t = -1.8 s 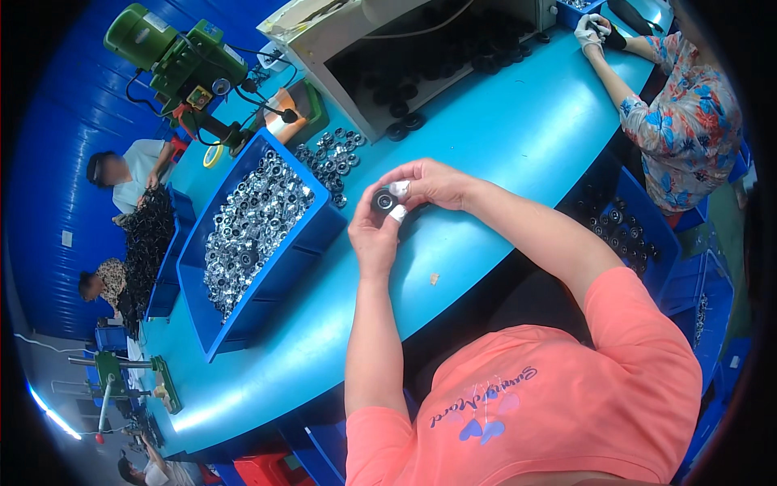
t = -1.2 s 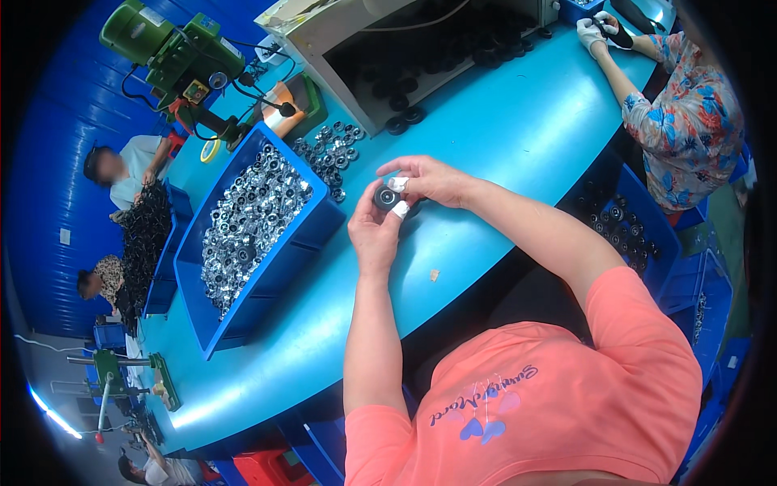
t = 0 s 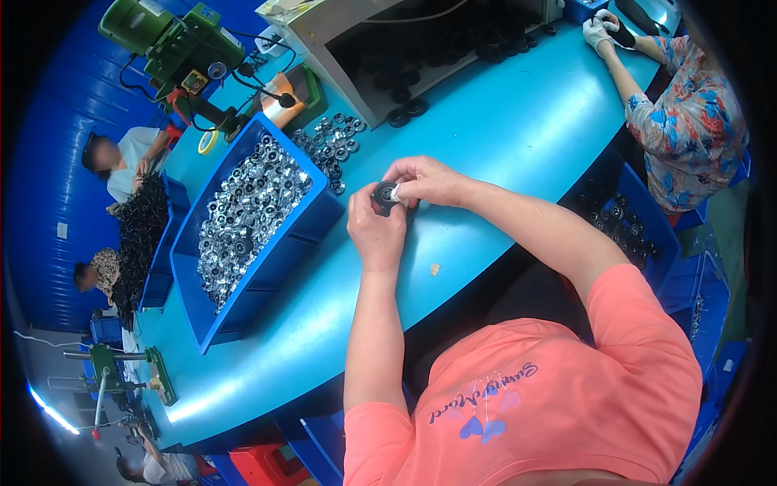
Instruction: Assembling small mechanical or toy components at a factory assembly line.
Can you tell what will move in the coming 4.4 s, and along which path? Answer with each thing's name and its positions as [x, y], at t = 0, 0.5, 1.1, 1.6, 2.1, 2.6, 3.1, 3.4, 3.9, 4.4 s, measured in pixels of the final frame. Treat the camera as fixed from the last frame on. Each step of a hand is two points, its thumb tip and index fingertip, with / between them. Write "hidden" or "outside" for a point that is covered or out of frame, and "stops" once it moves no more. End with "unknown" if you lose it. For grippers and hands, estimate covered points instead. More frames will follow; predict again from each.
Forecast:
black toy wheel with chrome hub: [385, 194] [338, 385] hidden hidden hidden hidden hidden hidden hidden hidden
black rubber toy tire: [397, 118] [397, 118] [381, 160] [372, 212] [377, 212] [358, 214] [362, 214] [361, 214] [360, 213] [369, 205]
chrome wheel hub: hidden hidden hidden hidden hidden [376, 178] [382, 195] [385, 199] [383, 193] [377, 206]
left hand: [395, 203]/[379, 189] [354, 395]/[335, 375] [374, 255]/[370, 233] [346, 213]/[371, 192] [351, 213]/[375, 196] [334, 219]/[358, 211] [338, 218]/[362, 210] [337, 218]/[363, 211] [334, 218]/[361, 210] [361, 210]/[371, 206]
right hand: [398, 195]/[385, 189] [419, 125]/[418, 111] [395, 175]/[387, 149] [365, 168]/[346, 155] [358, 195]/[344, 182] [380, 188]/[370, 175] [384, 200]/[372, 186] [389, 208]/[380, 192] [389, 197]/[377, 185] [384, 214]/[381, 201]

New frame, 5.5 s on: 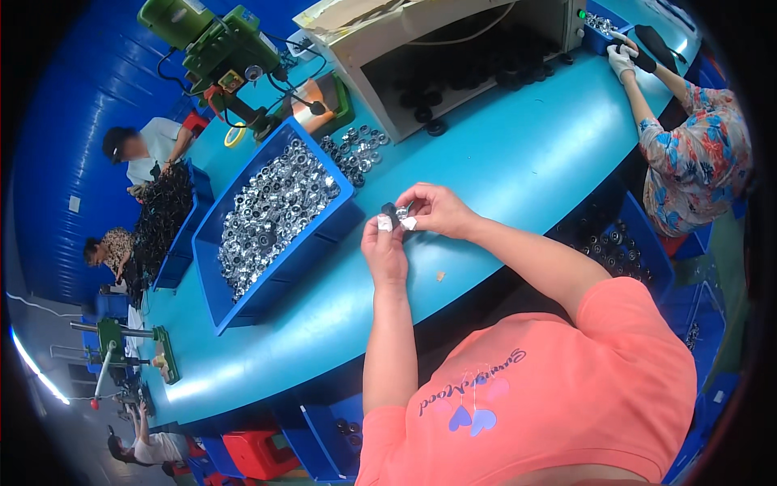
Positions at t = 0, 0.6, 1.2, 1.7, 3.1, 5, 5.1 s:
black rubber toy tire: [390, 215] [399, 214] [391, 223] [393, 217] [407, 217] hidden hidden
black rubber toy tire: [436, 126] [436, 126] [436, 126] [436, 126] [436, 126] [391, 210] [392, 217]
left hand: [381, 219]/[386, 216] [396, 216]/[395, 204] [390, 221]/[389, 214] [390, 219]/[390, 205] [419, 223]/[402, 203] [395, 274]/[383, 252] [394, 259]/[384, 237]

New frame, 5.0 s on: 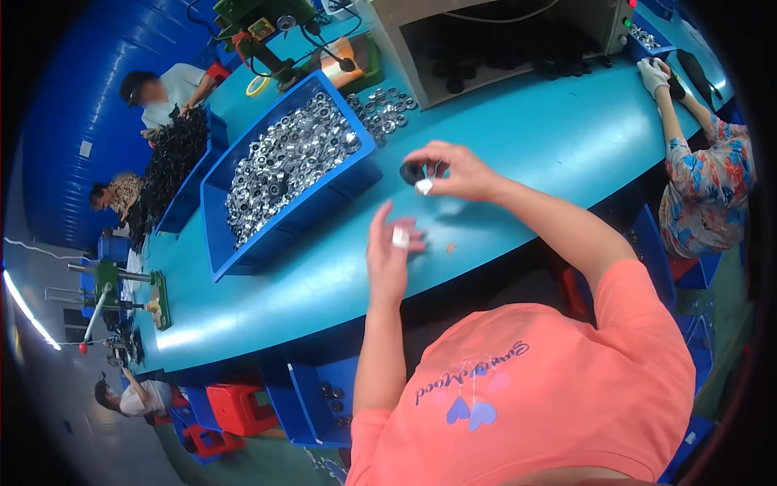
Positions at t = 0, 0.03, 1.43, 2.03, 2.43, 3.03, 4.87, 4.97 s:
black rubber toy tire: [412, 173] [411, 180] [390, 200] [388, 200] [393, 202] [402, 199] stops
chrome wheel hub: hidden hidden [418, 180] [410, 199] stops
left hand: [407, 239]/[397, 215] [409, 223]/[401, 200] [372, 206]/[392, 190] [372, 205]/[387, 190] [375, 204]/[389, 188] [404, 203]/[400, 186] [386, 205]/[393, 196] [388, 205]/[395, 193]
right hand: [426, 186]/[413, 159] [424, 196]/[410, 169] [418, 186]/[415, 179] [414, 198]/[407, 194] [415, 202]/[404, 198] [418, 211]/[415, 206] [418, 204]/[408, 189] [419, 202]/[407, 189]

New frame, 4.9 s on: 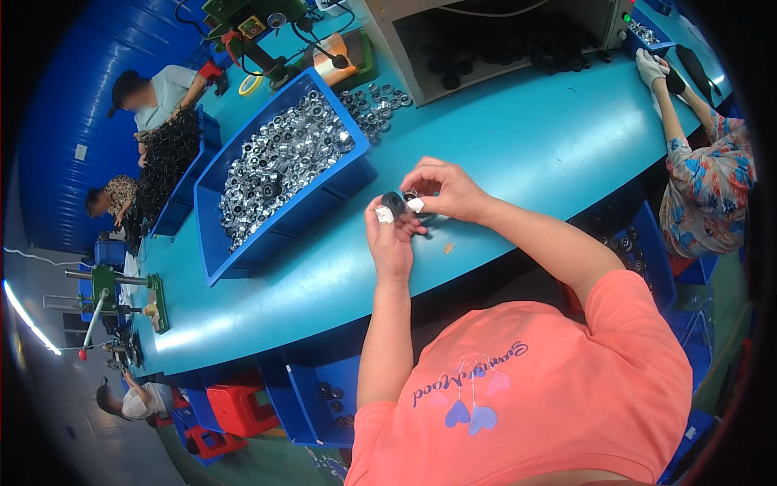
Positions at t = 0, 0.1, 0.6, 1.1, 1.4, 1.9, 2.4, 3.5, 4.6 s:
black rubber toy tire: [392, 204] [395, 204] [395, 202] [399, 203] [392, 206] [396, 213] [395, 209] [396, 203] [337, 304]
chrome wheel hub: [410, 197] [408, 198] [403, 201] [404, 201] [394, 207] [397, 213] [396, 209] [396, 203] [337, 304]
left hand: [381, 207]/[389, 198] [383, 208]/[390, 195] [386, 208]/[390, 197] [401, 208]/[402, 198] [396, 209]/[395, 197] [398, 210]/[394, 198] [397, 207]/[394, 195] [413, 211]/[385, 189] [355, 319]/[334, 300]
right hand: [414, 206]/[404, 191] [415, 204]/[403, 190] [415, 207]/[402, 193] [416, 210]/[403, 194] [417, 200]/[400, 178] [412, 215]/[398, 202] [415, 209]/[398, 196] [415, 203]/[399, 195] [427, 175]/[426, 172]

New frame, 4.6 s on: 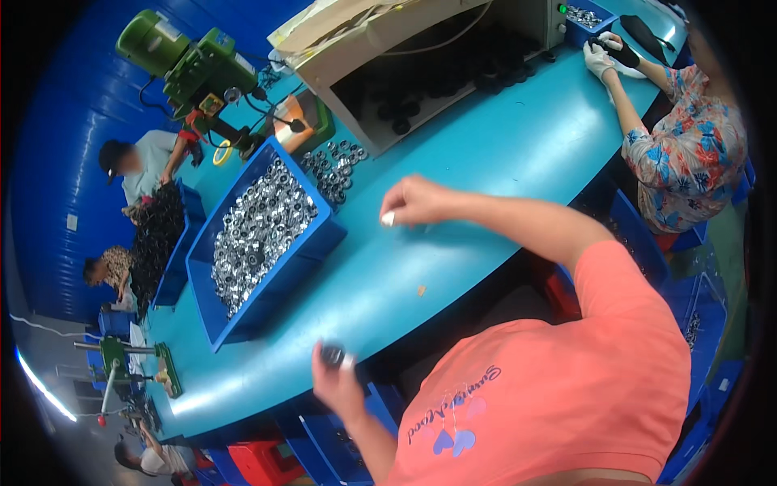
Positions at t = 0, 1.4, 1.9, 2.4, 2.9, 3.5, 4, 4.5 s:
black rubber toy tire: hidden hidden [398, 159] [411, 178] [382, 256] [369, 285] [370, 287] [375, 291]
black rubber toy tire: hidden hidden [392, 166] [397, 200] stops
chrome wheel hub: hidden hidden hidden hidden hidden hidden [355, 204] [388, 271]
left hand: [350, 366]/[328, 351] [410, 273]/[417, 264] [412, 268]/[415, 257] [411, 269]/[412, 255] [384, 260]/[373, 237] [388, 291]/[358, 271] [387, 293]/[362, 272] [393, 287]/[369, 281]
right hand: [387, 225]/[387, 222] [360, 122]/[344, 107] [409, 179]/[390, 165] [421, 192]/[401, 175] [387, 267]/[364, 250] [356, 204]/[339, 191] [362, 215]/[354, 202] [396, 264]/[379, 269]

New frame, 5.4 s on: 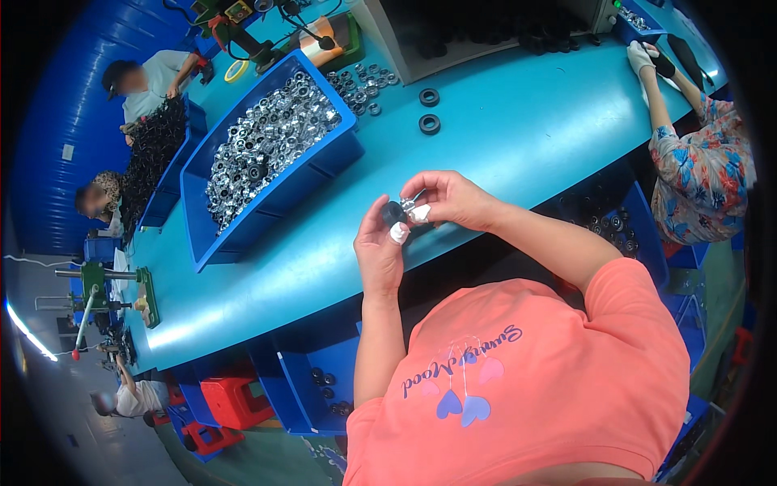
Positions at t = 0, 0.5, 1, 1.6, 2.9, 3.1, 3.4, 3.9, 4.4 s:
black rubber toy tire: [392, 214] [397, 216] [403, 216] [395, 218] [388, 215] [391, 213] [397, 212] [317, 366] hidden
black rubber toy tire: [429, 97] [429, 97] [429, 97] [429, 97] [429, 97] [429, 97] [429, 97] [429, 97] [402, 143]
chrome wheel hub: [408, 205] [411, 209] [407, 216] [395, 220] [389, 216] [392, 213] [397, 212] [317, 366] hidden
left hand: [403, 225]/[385, 198] [401, 228]/[389, 201] [401, 228]/[398, 202] [397, 222]/[396, 203] [389, 215]/[387, 199] [395, 215]/[387, 197] [413, 221]/[388, 193] [324, 372]/[310, 354] [380, 243]/[365, 216]
right hand: [418, 217]/[403, 200] [419, 220]/[409, 204] [422, 227]/[419, 216] [422, 222]/[405, 196] [408, 216]/[393, 205] [409, 213]/[395, 202] [409, 209]/[396, 205] [439, 110]/[441, 98] [417, 160]/[404, 131]

